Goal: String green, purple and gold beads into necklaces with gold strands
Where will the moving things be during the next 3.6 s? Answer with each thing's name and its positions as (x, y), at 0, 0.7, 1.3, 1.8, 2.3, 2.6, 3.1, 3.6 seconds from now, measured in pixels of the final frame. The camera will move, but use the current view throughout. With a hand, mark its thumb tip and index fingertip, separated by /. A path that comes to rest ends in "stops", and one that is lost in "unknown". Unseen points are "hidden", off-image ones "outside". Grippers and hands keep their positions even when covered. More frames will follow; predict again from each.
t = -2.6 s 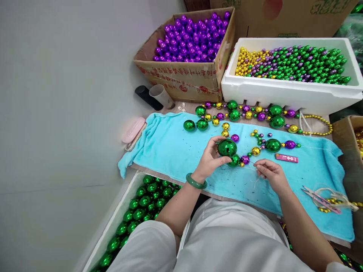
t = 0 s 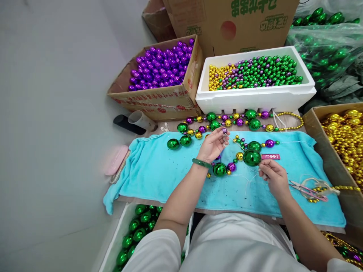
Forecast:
large green bead: (252, 157) (260, 152) (254, 155) (240, 162) (239, 162) (240, 162) (237, 161) (243, 171)
long threading needle: (237, 146) (249, 140) (243, 144) (225, 154) (225, 154) (225, 154) (226, 152) (248, 175)
small light purple bead: (225, 131) (253, 143) (246, 146) (228, 156) (226, 157) (228, 156) (225, 155) hidden
medium gold bead: hidden hidden (209, 149) (204, 141) (205, 142) (207, 141) (212, 145) (230, 162)
left hand: (224, 132)/(225, 130) (220, 132)/(222, 130) (212, 154)/(215, 148) (200, 139)/(207, 139) (201, 139)/(208, 139) (203, 140)/(210, 140) (210, 144)/(212, 140) (228, 154)/(232, 153)
right hand: (260, 165)/(260, 167) (264, 162)/(265, 163) (260, 163)/(261, 166) (248, 169)/(249, 172) (247, 169)/(248, 172) (248, 169)/(249, 172) (241, 169)/(244, 169) (246, 179)/(248, 180)

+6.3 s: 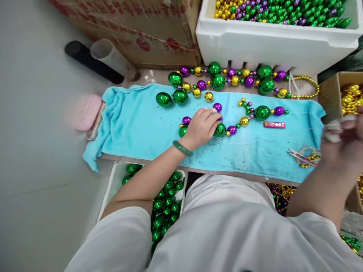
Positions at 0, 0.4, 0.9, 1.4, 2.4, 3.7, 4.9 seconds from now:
long threading needle: hidden (333, 75) (268, 114) (242, 118) (250, 111) (230, 121) (233, 118)
small green bead: hidden hidden (244, 93) (222, 94) (258, 130) (242, 133) (245, 132)
medium purple bead: (220, 117) (220, 117) (220, 117) (220, 117) (219, 117) (210, 97) (214, 94)
left hand: (220, 125)/(223, 117) (244, 101)/(244, 104) (245, 98)/(249, 92) (222, 96)/(225, 87) (222, 119)/(220, 114) (204, 93)/(208, 94) (208, 92)/(213, 92)

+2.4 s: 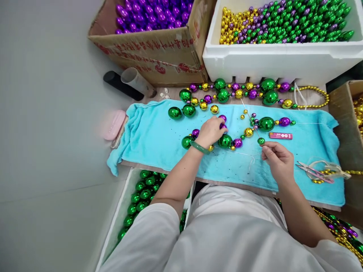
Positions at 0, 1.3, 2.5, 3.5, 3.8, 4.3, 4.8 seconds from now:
long threading needle: (252, 123) (234, 132) (236, 129) (262, 123) (250, 123) (247, 124) (250, 126)
small green bead: (261, 141) (245, 143) (248, 143) (270, 141) (263, 141) (260, 142) (259, 140)
medium purple bead: (223, 128) (214, 111) (217, 108) (265, 133) (256, 134) stops
small gold bead: (242, 117) (242, 117) (242, 117) (242, 107) (239, 104) (234, 104) (247, 129)
left hand: (226, 129)/(225, 125) (208, 108)/(211, 108) (212, 106)/(216, 107) (247, 112)/(247, 110) (235, 101)/(241, 101) (231, 102)/(233, 103) (246, 116)/(237, 105)
right hand: (263, 147)/(261, 147) (249, 149)/(247, 149) (252, 148)/(249, 149) (272, 146)/(271, 147) (266, 146)/(264, 148) (264, 146)/(262, 148) (262, 145)/(261, 147)

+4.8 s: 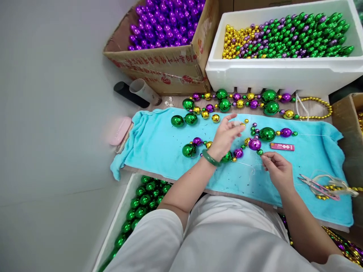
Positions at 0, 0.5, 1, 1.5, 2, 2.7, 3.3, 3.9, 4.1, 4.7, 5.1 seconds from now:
large green bead: (191, 119) (191, 119) (192, 119) (208, 127) (210, 131) (209, 131) (218, 136) (224, 137) stops
long threading needle: (251, 137) (253, 137) (245, 138) (228, 140) (228, 144) (228, 143) (230, 144) (233, 144) stops
small green bead: (260, 152) (257, 157) (257, 157) (251, 159) (249, 161) (249, 161) (248, 160) (247, 158) (247, 157) (247, 158) (249, 155)
medium purple bead: (255, 144) (258, 150) (254, 151) (245, 151) (242, 153) (243, 153) (242, 151) (242, 150) stops
small gold bead: (248, 140) (250, 140) (248, 142) (235, 145) (232, 148) (232, 148) (231, 146) (235, 145) stops
left hand: (246, 128)/(238, 117) (251, 145)/(256, 137) (196, 125)/(192, 112) (202, 126)/(206, 117) (203, 128)/(207, 120) (204, 129)/(206, 122) (224, 143)/(211, 125) (232, 147)/(209, 121) (232, 147)/(209, 122) (232, 147)/(212, 122) (232, 147)/(216, 124)
right hand: (262, 157)/(261, 158) (257, 161)/(258, 161) (257, 159)/(257, 159) (254, 164)/(254, 165) (252, 166)/(251, 166) (253, 165)/(253, 166) (251, 164)/(251, 164) (251, 163)/(250, 162) (250, 161)/(249, 161) stops

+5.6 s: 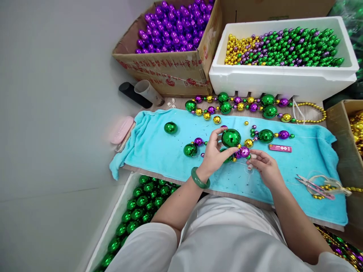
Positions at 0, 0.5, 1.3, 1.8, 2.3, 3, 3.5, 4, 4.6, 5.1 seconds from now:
large green bead: (231, 138) (260, 162) (266, 186) (253, 191) (230, 184) (217, 156) (209, 138) stops
long threading needle: (238, 146) (253, 148) (287, 118) hidden hidden (332, 118) (285, 120) (256, 138) (249, 140) (247, 140)
small green bead: (248, 156) (247, 162) (243, 175) hidden hidden hidden hidden (188, 153) stops
medium purple bead: (244, 152) (243, 169) (245, 168) (219, 159) (193, 150) stops
small light purple bead: hidden hidden hidden hidden (254, 128) (254, 128) (249, 123) (241, 116) (232, 117) (232, 117)
partly strung bead necklace: (236, 156) (250, 144) (240, 157) (238, 159) (237, 154) (234, 148) (238, 135) stops
left hand: (237, 148)/(227, 130) (246, 148)/(249, 147) (256, 152)/(256, 132) (264, 182)/(265, 174) (235, 183)/(239, 176) (228, 144)/(231, 136) (257, 128)/(255, 128) (237, 114)/(241, 114) (230, 117)/(235, 116) (231, 118)/(232, 120)
right hand: (250, 160)/(249, 152) (258, 160)/(255, 155) (267, 153)/(262, 152) (310, 159)/(299, 160) unknown

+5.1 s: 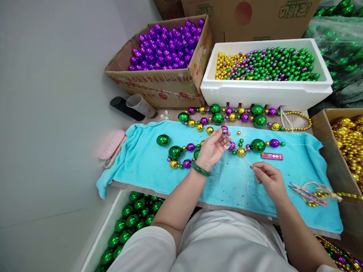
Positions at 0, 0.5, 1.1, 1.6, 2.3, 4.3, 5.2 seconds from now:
long threading needle: (240, 151) (245, 145) (240, 149) (236, 150) (237, 151) hidden hidden
small light purple bead: (224, 130) (250, 150) (252, 161) (248, 164) (248, 163) hidden hidden
medium gold bead: (209, 130) (210, 130) (215, 129) (216, 131) (220, 133) hidden hidden
left hand: (223, 130)/(224, 132) (214, 127)/(214, 126) (211, 126)/(214, 121) (211, 129)/(217, 129) (216, 132)/(218, 128) outside outside
right hand: (253, 168)/(251, 169) (258, 165)/(255, 164) (256, 167)/(253, 167) (253, 169)/(250, 169) (252, 169)/(249, 169) (295, 195)/(286, 195) (279, 190)/(273, 187)

